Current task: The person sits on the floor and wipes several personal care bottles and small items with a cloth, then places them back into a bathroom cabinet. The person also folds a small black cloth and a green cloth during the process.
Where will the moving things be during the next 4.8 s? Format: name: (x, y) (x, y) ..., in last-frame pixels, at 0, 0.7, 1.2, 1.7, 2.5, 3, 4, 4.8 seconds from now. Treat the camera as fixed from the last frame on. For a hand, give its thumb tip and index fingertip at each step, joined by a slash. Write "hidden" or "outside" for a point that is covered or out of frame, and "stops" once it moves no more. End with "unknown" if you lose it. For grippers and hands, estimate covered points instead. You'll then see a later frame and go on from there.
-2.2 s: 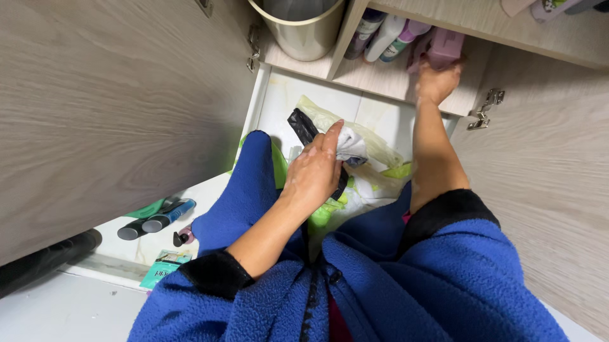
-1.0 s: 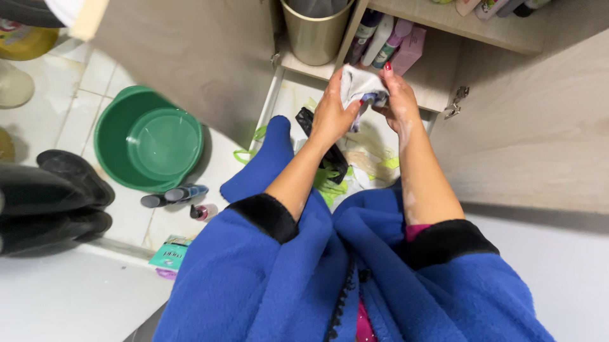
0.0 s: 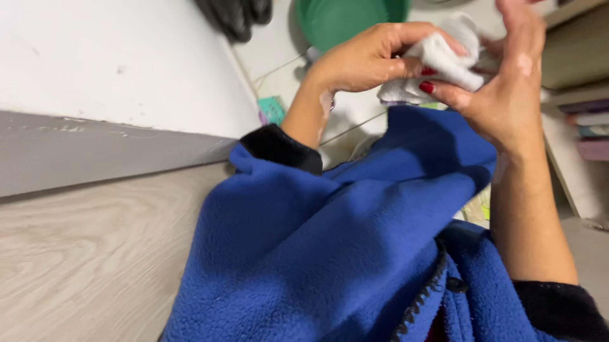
white cloth with blue trim: (438, 62) (387, 60) (416, 54) outside outside outside outside outside
black shampoo bottle: (309, 53) (309, 53) (299, 37) (486, 27) outside outside (555, 184) (584, 194)
left hand: (419, 76)/(453, 58) (310, 68)/(291, 29) (311, 44)/(291, 18) outside outside outside (548, 193)/(598, 185) (597, 211)/outside
right hand: (436, 87)/(500, 5) (391, 56)/(394, 39) (418, 62)/(423, 46) (596, 84)/outside outside outside outside outside

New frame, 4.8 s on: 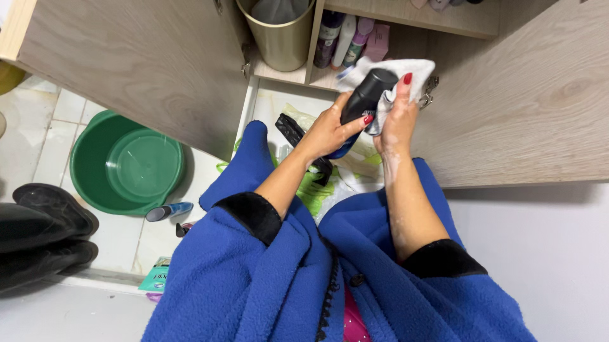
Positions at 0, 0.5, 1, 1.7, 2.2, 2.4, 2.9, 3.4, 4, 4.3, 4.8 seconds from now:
white cloth with blue trim: (402, 81) (341, 133) (339, 139) (394, 83) (351, 98) (375, 90) (327, 58) (341, 53) (338, 59) (338, 54) (338, 54)
black shampoo bottle: (360, 109) (325, 78) (349, 89) (364, 105) (291, 73) (343, 97) (347, 87) (392, 80) outside outside outside
left hand: (366, 122)/(358, 95) (312, 79)/(328, 63) (325, 91)/(344, 77) (362, 109)/(347, 85) (272, 71)/(303, 71) (346, 92)/(340, 62) (365, 88)/(348, 67) (358, 71)/(353, 66) (356, 70)/(350, 69) stops
right hand: (410, 78)/(391, 70) (338, 123)/(328, 113) (357, 107)/(338, 109) (387, 98)/(388, 73) (363, 97)/(353, 93) (381, 84)/(385, 82) (369, 108)/(374, 69) (389, 89)/(403, 74) (493, 0)/outside outside outside

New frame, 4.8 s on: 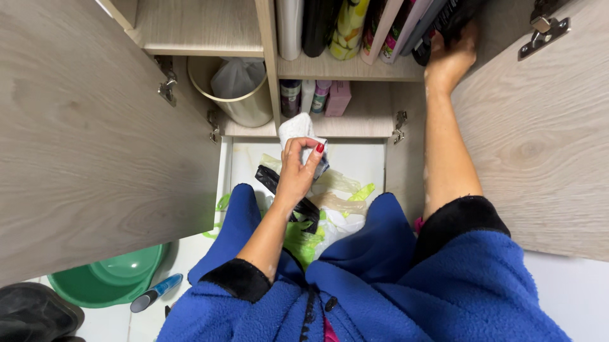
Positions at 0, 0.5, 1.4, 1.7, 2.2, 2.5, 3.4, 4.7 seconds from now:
white cloth with blue trim: (301, 133) (307, 136) (330, 127) (328, 128) (319, 125) (317, 140) (204, 299) (338, 112)
black shampoo bottle: (444, 27) (434, 27) (433, 17) (436, 26) (436, 26) (436, 26) (436, 26) (428, 27)
left hand: (320, 150)/(315, 146) (326, 155)/(321, 150) (346, 169)/(343, 151) (345, 167)/(342, 149) (332, 159)/(331, 145) (321, 172)/(326, 161) (218, 337)/(215, 330) (357, 149)/(351, 126)
right hand: (436, 35)/(464, 18) (440, 31)/(471, 1) outside outside (430, 54)/(446, 42) (338, 140)/(335, 118) (245, 295)/(232, 265) outside

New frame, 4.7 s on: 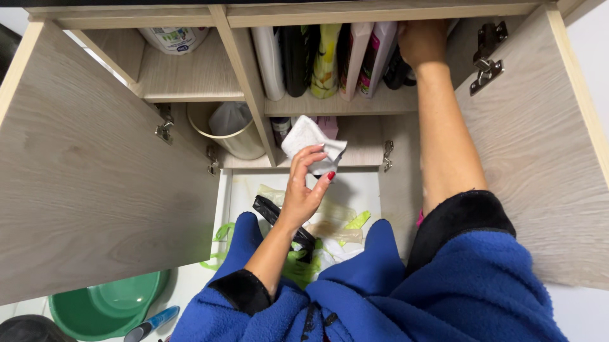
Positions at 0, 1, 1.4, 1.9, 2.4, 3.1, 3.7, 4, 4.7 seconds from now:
white cloth with blue trim: (312, 144) (323, 150) (322, 150) (323, 152) (325, 157) (321, 156) (219, 269) outside outside
left hand: (331, 176)/(324, 156) (336, 183)/(333, 160) (336, 184)/(334, 162) (335, 185)/(334, 163) (337, 188)/(336, 167) (332, 187)/(334, 168) (232, 306)/(234, 305) outside outside/(112, 340)
right hand: (406, 21)/(408, 13) (415, 26)/(412, 24) (407, 31)/(412, 18) (405, 70)/(416, 62) (376, 95)/(377, 91) (382, 92)/(385, 89) (239, 282)/(223, 246) outside/(108, 336) outside

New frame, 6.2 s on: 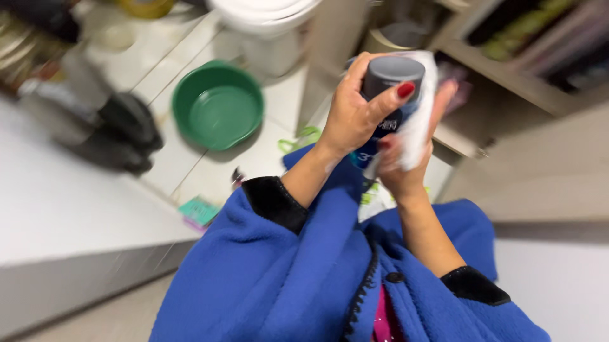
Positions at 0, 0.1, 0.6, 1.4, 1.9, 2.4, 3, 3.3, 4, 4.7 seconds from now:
white cloth with blue trim: (419, 109) (449, 143) (515, 114) (480, 124) (492, 127) (444, 147) (418, 149) (424, 158) (416, 124) (459, 104)
blue bottle with gray cap: (385, 109) (414, 121) (489, 102) (425, 168) (428, 156) (424, 131) (500, 145) (469, 129) (461, 133) (449, 137)
left hand: (408, 91)/(400, 67) (441, 100)/(440, 78) (482, 128)/(484, 82) (440, 146)/(439, 173) (446, 139)/(448, 146) (440, 125)/(438, 126) (433, 141)/(434, 128) (429, 117)/(432, 134) (419, 122)/(410, 105) (444, 133)/(460, 122)
right hand: (388, 132)/(443, 97) (421, 138)/(441, 97) (470, 119)/(534, 99) (476, 136)/(482, 116) (488, 133)/(499, 128) (465, 124)/(478, 112) (520, 135)/(546, 140) (476, 122)/(506, 121) (464, 124)/(497, 123) (438, 134)/(466, 119)

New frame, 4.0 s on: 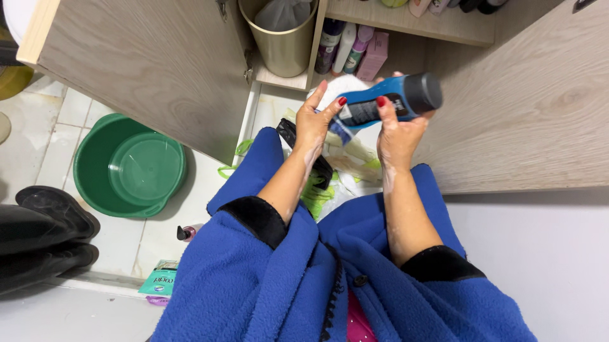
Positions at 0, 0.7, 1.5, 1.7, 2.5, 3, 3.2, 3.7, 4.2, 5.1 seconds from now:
white cloth with blue trim: (341, 103) (364, 78) (343, 70) (325, 69) (325, 75) (322, 75) (323, 75) (321, 77) (309, 44) (245, 19)
blue bottle with gray cap: (385, 102) (376, 108) (372, 91) (394, 91) (395, 62) (393, 63) (391, 60) (388, 42) stops
left hand: (341, 101)/(327, 82) (364, 116)/(373, 100) (316, 74)/(323, 55) (336, 90)/(326, 63) (341, 104)/(328, 73) (340, 105)/(324, 72) (341, 105)/(325, 72) (340, 99)/(320, 67) (317, 67)/(293, 33) (225, 43)/(222, 12)
right hand: (379, 97)/(416, 79) (363, 113)/(383, 85) (360, 109)/(380, 82) (378, 87)/(400, 67) (397, 62)/(414, 56) (399, 52)/(413, 46) (395, 44)/(406, 41) (380, 60)/(401, 49) (364, 8)/outside unknown

